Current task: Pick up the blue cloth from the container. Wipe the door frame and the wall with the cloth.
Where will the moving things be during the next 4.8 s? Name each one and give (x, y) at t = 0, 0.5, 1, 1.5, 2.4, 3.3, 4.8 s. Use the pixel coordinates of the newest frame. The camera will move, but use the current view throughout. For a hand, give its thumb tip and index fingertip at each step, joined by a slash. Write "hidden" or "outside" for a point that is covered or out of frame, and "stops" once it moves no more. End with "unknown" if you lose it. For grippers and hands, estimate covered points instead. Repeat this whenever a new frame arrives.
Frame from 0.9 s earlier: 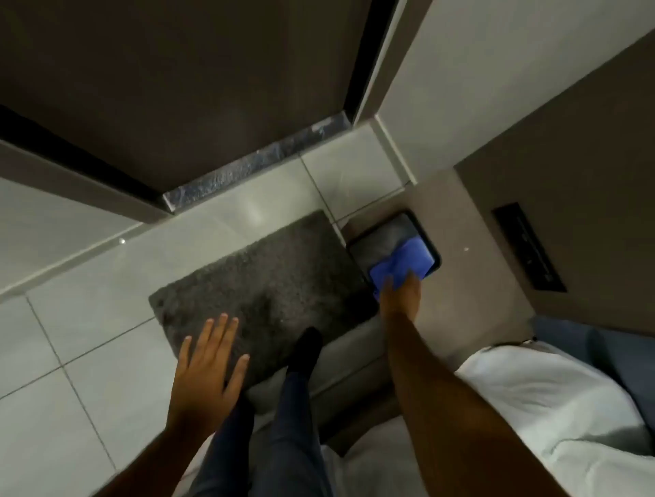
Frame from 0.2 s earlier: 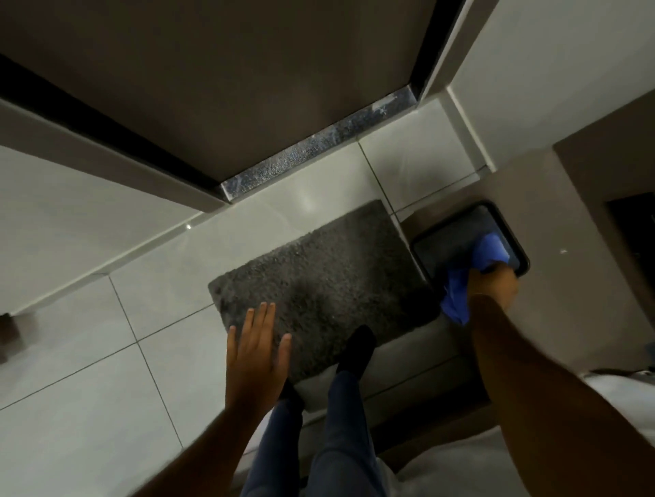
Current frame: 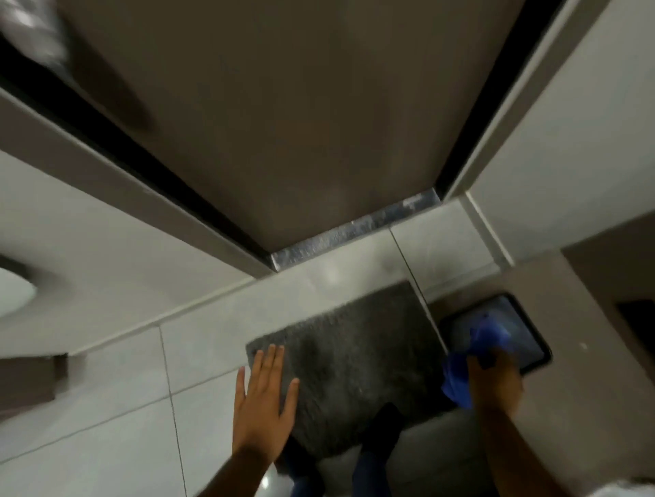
blue cloth: (471, 359) outside hidden hidden hidden outside hidden
left hand: (291, 378)/(274, 345) outside unknown
right hand: (469, 362)/(479, 358) outside unknown

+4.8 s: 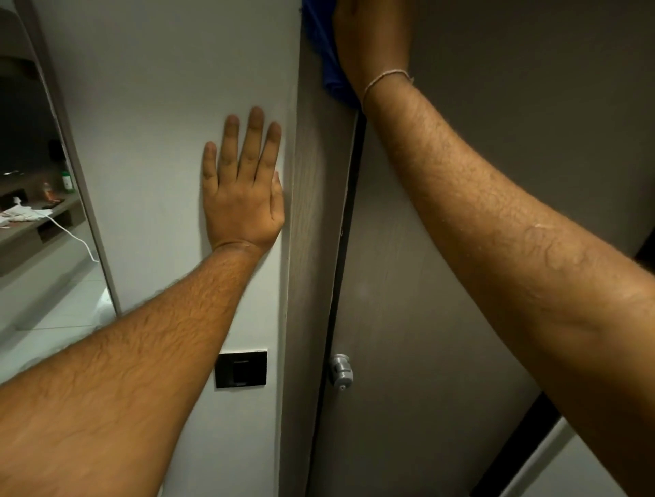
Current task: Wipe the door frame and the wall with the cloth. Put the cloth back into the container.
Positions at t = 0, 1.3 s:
blue cloth: (330, 49) outside
left hand: (269, 172)/(261, 121) outside
right hand: (319, 10)/(313, 23) outside

